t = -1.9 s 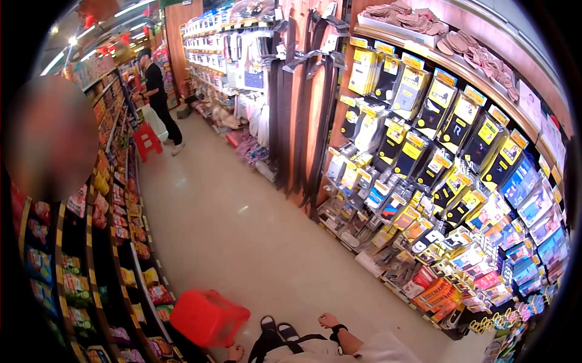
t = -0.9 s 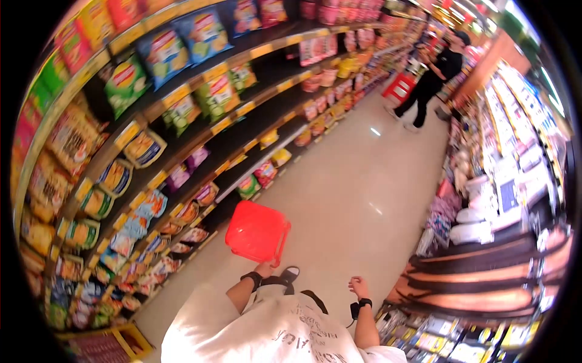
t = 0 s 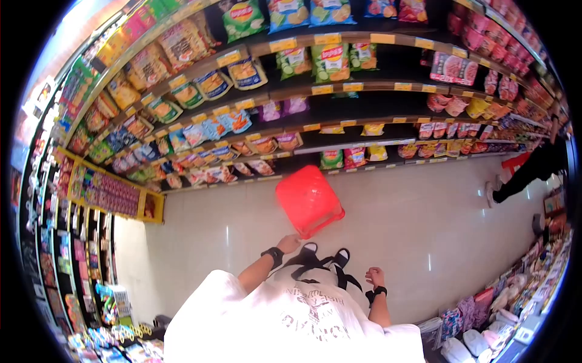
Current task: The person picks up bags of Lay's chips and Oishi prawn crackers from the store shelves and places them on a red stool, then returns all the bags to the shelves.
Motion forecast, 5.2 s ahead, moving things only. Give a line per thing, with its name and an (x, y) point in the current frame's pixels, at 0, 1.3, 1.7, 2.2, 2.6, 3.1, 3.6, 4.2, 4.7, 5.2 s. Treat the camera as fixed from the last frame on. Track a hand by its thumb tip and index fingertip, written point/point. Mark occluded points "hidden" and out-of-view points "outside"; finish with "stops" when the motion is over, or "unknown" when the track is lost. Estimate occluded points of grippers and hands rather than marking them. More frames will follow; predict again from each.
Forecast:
light blue Lay's chip bag: (331, 10) (331, 10) (331, 10) (331, 10) (331, 10) (328, 6) (341, 6) (332, 170) (298, 209) (296, 215)
left hand: (299, 241)/(301, 238) (315, 205)/(316, 204) (282, 231)/(282, 232) (293, 207)/(293, 205) (323, 65)/(324, 59) (331, 15)/(312, 6) (336, 17)/(322, 8) (337, 184)/(323, 177) (305, 216)/(299, 218) (306, 224)/(295, 228)
right hand: (369, 270)/(369, 268) (375, 236)/(374, 236) (371, 229)/(370, 230) (362, 181)/(363, 178) (363, 62)/(361, 54) (346, 13)/(355, 8) (361, 12)/(362, 7) (351, 174)/(347, 163) (318, 207)/(313, 200) (345, 206)/(341, 201)

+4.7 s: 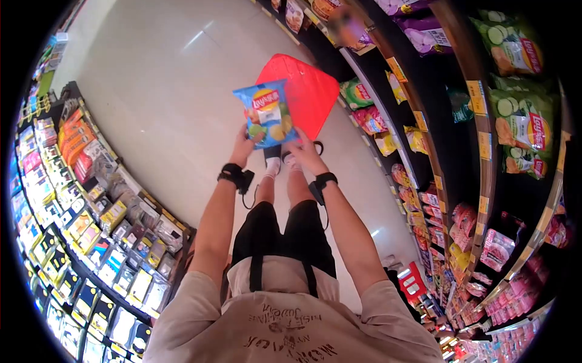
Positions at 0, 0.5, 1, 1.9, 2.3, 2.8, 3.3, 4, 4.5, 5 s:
light blue Lay's chip bag: (266, 113) (258, 107) stops
light blue Lay's chip bag: hidden hidden hidden hidden hidden (400, 128) (299, 73) (281, 65) (280, 68) (281, 71)
left hand: (263, 133)/(256, 122) (257, 130)/(243, 118) (280, 150)/(279, 137) unknown
right hand: (287, 143)/(293, 127) (309, 177)/(313, 164) (387, 178)/(390, 163) unknown

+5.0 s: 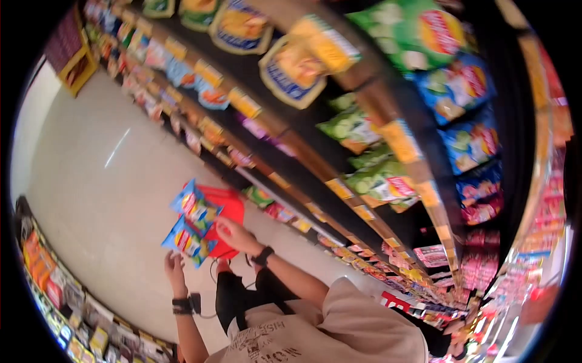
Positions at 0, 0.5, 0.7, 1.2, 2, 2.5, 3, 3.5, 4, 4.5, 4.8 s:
light blue Lay's chip bag: (472, 143) (472, 143) (472, 143) (466, 155) (353, 259) (257, 245) (236, 212) (230, 204) stops
left hand: (176, 256)/(173, 251) (379, 273)/(385, 255) (462, 232)/(473, 213) (476, 162)/(476, 142) (345, 301)/(329, 273) (251, 277)/(229, 255) (237, 233)/(220, 223) (232, 226)/(219, 221) (219, 247)/(213, 240) (341, 260)/(346, 239) (472, 178)/(476, 149)
right hand: (218, 233)/(215, 222) (439, 232)/(442, 219) (486, 206)/(489, 195) (483, 178)/(482, 165) (361, 278)/(366, 245) (271, 259)/(272, 232) (245, 212)/(245, 205) (236, 208)/(238, 200) (248, 203)/(250, 197) (372, 232)/(366, 219) (487, 177)/(482, 158)

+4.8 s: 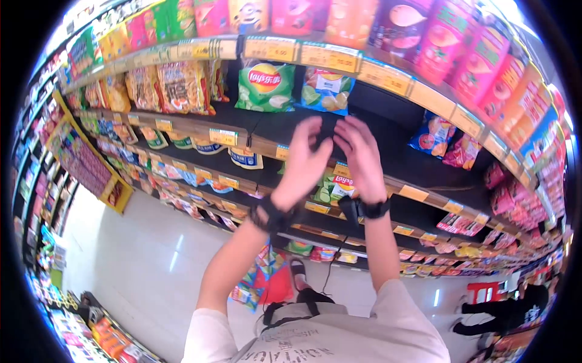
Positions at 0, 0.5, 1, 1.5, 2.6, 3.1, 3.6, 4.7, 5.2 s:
light blue Lay's chip bag: (326, 90) (331, 94) (358, 126) (278, 264) (247, 285) (248, 278) (252, 290) (261, 283) (263, 285)
left hand: (329, 141)/(319, 121) (329, 94)/(309, 78) (337, 163)/(330, 132) (282, 296)/(261, 279) (254, 328)/(246, 318) outside (258, 309)/(251, 306) (271, 297)/(261, 296) (267, 300)/(259, 299)
right hand: (351, 127)/(346, 117) (344, 90)/(341, 87) (379, 153)/(375, 144) (299, 276)/(295, 253) (263, 286)/(259, 275) (263, 280)/(258, 273) (264, 290)/(259, 283) (270, 279)/(271, 272) (273, 281)/(272, 272)

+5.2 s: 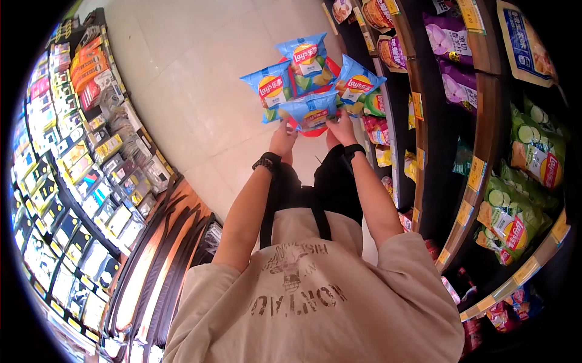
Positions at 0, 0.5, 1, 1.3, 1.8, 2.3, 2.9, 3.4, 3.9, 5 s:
light blue Lay's chip bag: (356, 84) (356, 84) (356, 84) (356, 84) (356, 84) (356, 84) (359, 84) (363, 83) (375, 84) (355, 131)
left hand: (296, 132)/(288, 119) (274, 141)/(276, 131) (261, 149)/(264, 139) (262, 142)/(264, 132) (298, 145)/(302, 132) (263, 116)/(265, 110) (352, 109)/(352, 92) (357, 91)/(353, 75) (371, 117)/(374, 100) (343, 149)/(337, 114)
right hand: (326, 120)/(336, 109) (336, 127)/(342, 119) (348, 153)/(348, 149) (347, 165)/(347, 161) (390, 175)/(394, 156) (330, 147)/(331, 137) (357, 101)/(367, 98) (365, 95)/(365, 92) (383, 104)/(384, 103) (367, 168)/(368, 158)

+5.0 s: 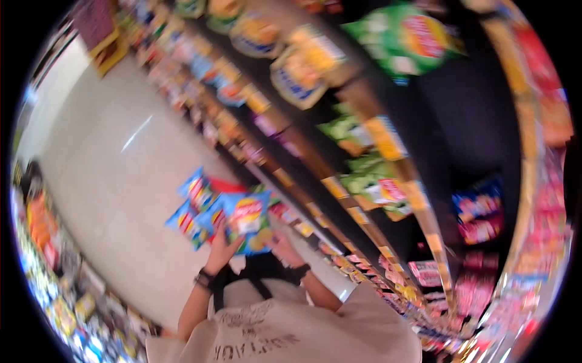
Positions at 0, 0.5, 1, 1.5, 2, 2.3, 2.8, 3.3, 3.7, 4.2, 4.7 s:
light blue Lay's chip bag: (247, 222) (348, 214) (460, 154) (439, 107) (432, 100) (444, 104) stops
light blue Lay's chip bag: (212, 217) (212, 217) (212, 217) (212, 217) (212, 217) (212, 217) (212, 217) (212, 217) (220, 219) (222, 234) (223, 253)
left hand: (242, 238)/(227, 218) (328, 259)/(327, 207) (457, 161)/(461, 128) (440, 91)/(440, 70) (439, 76)/(435, 59) (440, 231)/(447, 203) (263, 295)/(270, 279) (192, 251)/(189, 245) (187, 285)/(180, 277) (200, 281)/(190, 271) (221, 276)/(208, 255)
right hand: (264, 240)/(263, 233) (356, 252)/(376, 219) (477, 182)/(473, 164) (467, 114)/(465, 104) (456, 93)/(464, 86) (472, 230)/(470, 212) (264, 240)/(260, 237) (229, 217)/(237, 202) (223, 215)/(226, 207) (231, 231)/(230, 221) (238, 260)/(244, 228)

